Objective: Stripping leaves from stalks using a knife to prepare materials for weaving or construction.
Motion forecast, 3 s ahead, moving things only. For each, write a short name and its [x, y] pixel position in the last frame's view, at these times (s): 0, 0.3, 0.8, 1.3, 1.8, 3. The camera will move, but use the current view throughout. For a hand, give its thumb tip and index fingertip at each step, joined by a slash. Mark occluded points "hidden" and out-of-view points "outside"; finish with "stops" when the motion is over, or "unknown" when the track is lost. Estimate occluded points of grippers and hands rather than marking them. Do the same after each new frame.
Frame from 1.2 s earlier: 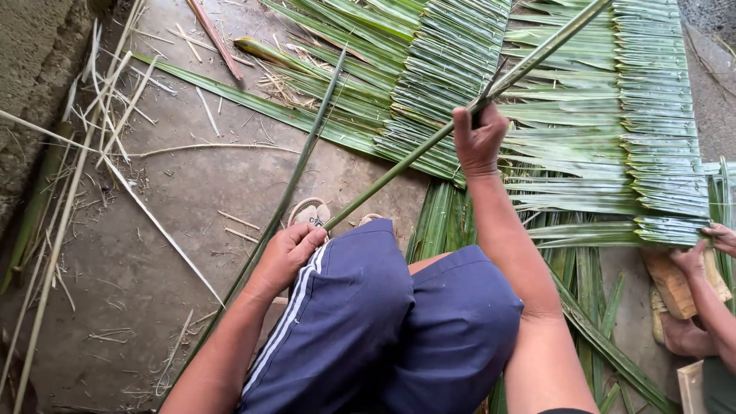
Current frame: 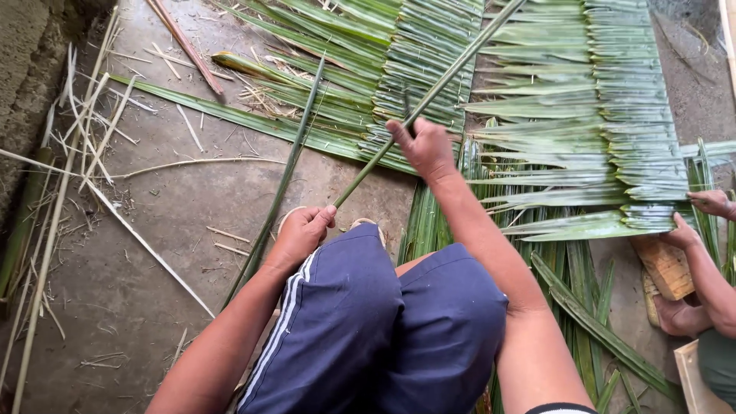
small knife: [408, 115] [406, 117] [395, 178] [394, 162] [381, 168] [359, 187]
left hand: [333, 208]/[332, 229] [339, 205]/[338, 224] [340, 219]/[341, 232] [339, 209]/[336, 221] [338, 208]/[328, 219] [345, 204]/[332, 209]
right hand: [394, 120]/[412, 139] [390, 129]/[402, 146] [393, 173]/[393, 170] [391, 165]/[391, 162] [381, 188]/[382, 175] [370, 215]/[370, 196]

